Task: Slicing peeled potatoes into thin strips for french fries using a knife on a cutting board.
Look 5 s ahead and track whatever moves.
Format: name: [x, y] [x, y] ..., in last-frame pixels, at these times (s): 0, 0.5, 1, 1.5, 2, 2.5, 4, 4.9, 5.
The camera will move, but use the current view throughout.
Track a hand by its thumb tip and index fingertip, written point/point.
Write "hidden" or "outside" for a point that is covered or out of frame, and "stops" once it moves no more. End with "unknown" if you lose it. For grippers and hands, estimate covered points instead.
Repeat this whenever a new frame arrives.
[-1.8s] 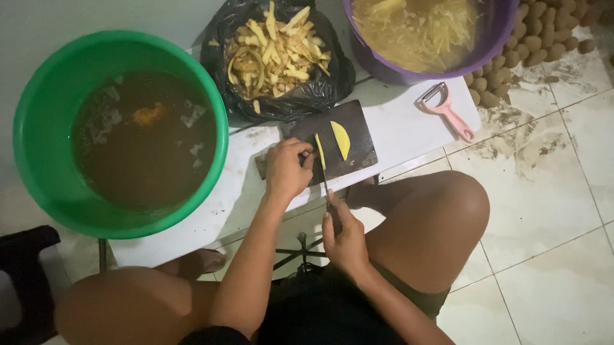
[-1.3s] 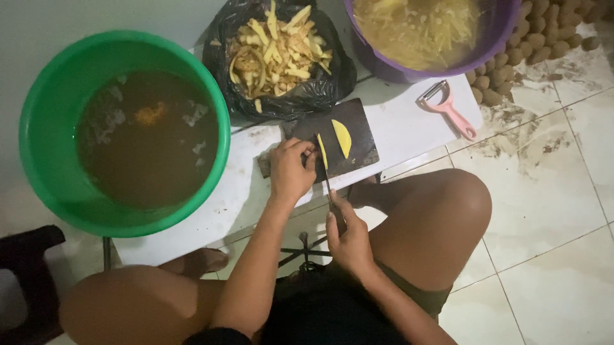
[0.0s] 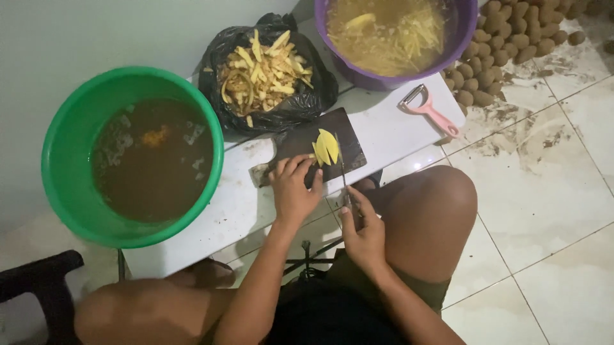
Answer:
kitchen knife: [344, 182] [348, 179] [345, 176] [345, 175] [343, 179] [339, 183] [325, 184] [319, 190] [319, 190]
peeled potato wedge: [360, 22] [360, 22] [364, 22] [369, 22] [369, 25] [373, 11] [299, 163] [301, 156] [301, 155]
left hand: [320, 171]/[313, 162] [316, 127]/[313, 115] [352, 25]/[359, 24] [350, 39]/[354, 34] [353, 39]/[358, 33] [355, 25]/outside [284, 159]/[302, 155] [300, 158]/[296, 153] [301, 158]/[297, 154]
right hand: [345, 212]/[348, 187] [350, 210]/[353, 186] [348, 207]/[349, 187] [347, 207]/[347, 187] [346, 201]/[344, 188] [341, 208]/[343, 190] [336, 216]/[334, 195] [326, 221]/[326, 198] [325, 221]/[326, 200]

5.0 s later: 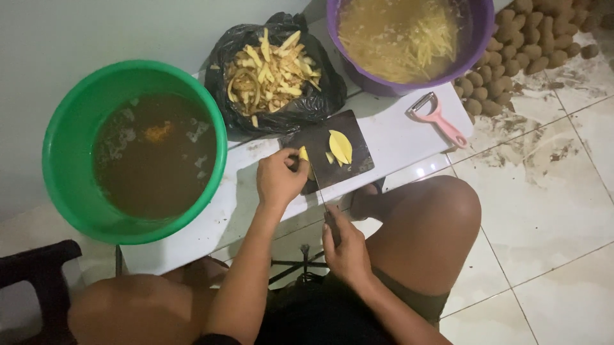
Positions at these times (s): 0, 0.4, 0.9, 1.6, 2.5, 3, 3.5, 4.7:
right hand: [326, 228]/[328, 206] [325, 227]/[327, 204] [323, 227]/[323, 204] [323, 228]/[323, 203] [323, 225]/[322, 204] [321, 217]/[321, 198] [320, 211]/[319, 192] [335, 228]/[335, 210]

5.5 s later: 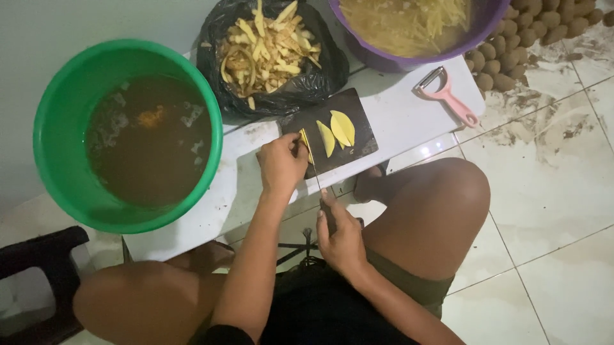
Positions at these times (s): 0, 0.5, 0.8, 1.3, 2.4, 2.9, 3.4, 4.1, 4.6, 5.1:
right hand: [321, 213]/[322, 193] [321, 212]/[321, 193] [320, 209]/[321, 190] [317, 202]/[318, 180] [328, 208]/[329, 189] [319, 212]/[320, 191] [317, 209]/[319, 187] [316, 204]/[317, 182] [313, 197]/[313, 178] [317, 205]/[316, 187]

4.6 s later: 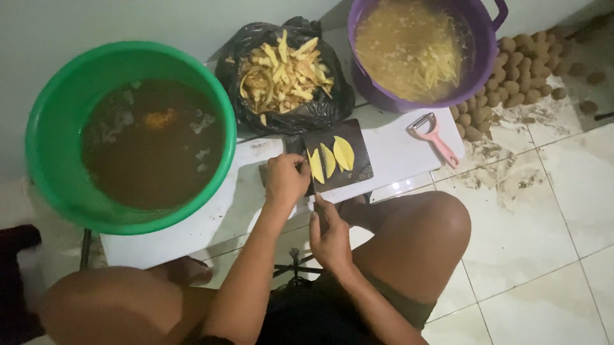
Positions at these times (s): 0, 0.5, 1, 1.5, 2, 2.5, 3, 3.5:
kitchen knife: [315, 191] [316, 192] [331, 195] [319, 196] [329, 193] [350, 190] [364, 188] [355, 190]
single potato slice: [317, 167] [317, 167] [330, 164] stops
left hand: [303, 164]/[304, 160] [304, 164]/[308, 167] [303, 167]/[308, 166] [301, 168]/[305, 165] [304, 166]/[303, 158] [314, 160]/[309, 151] [339, 145]/[338, 140] [323, 144]/[320, 140]
right hand: [314, 215]/[315, 197] [317, 223]/[317, 206] [331, 226]/[331, 210] [321, 228]/[320, 210] [331, 226]/[330, 208] [349, 220]/[353, 201] [361, 216]/[366, 194] [355, 218]/[359, 197]

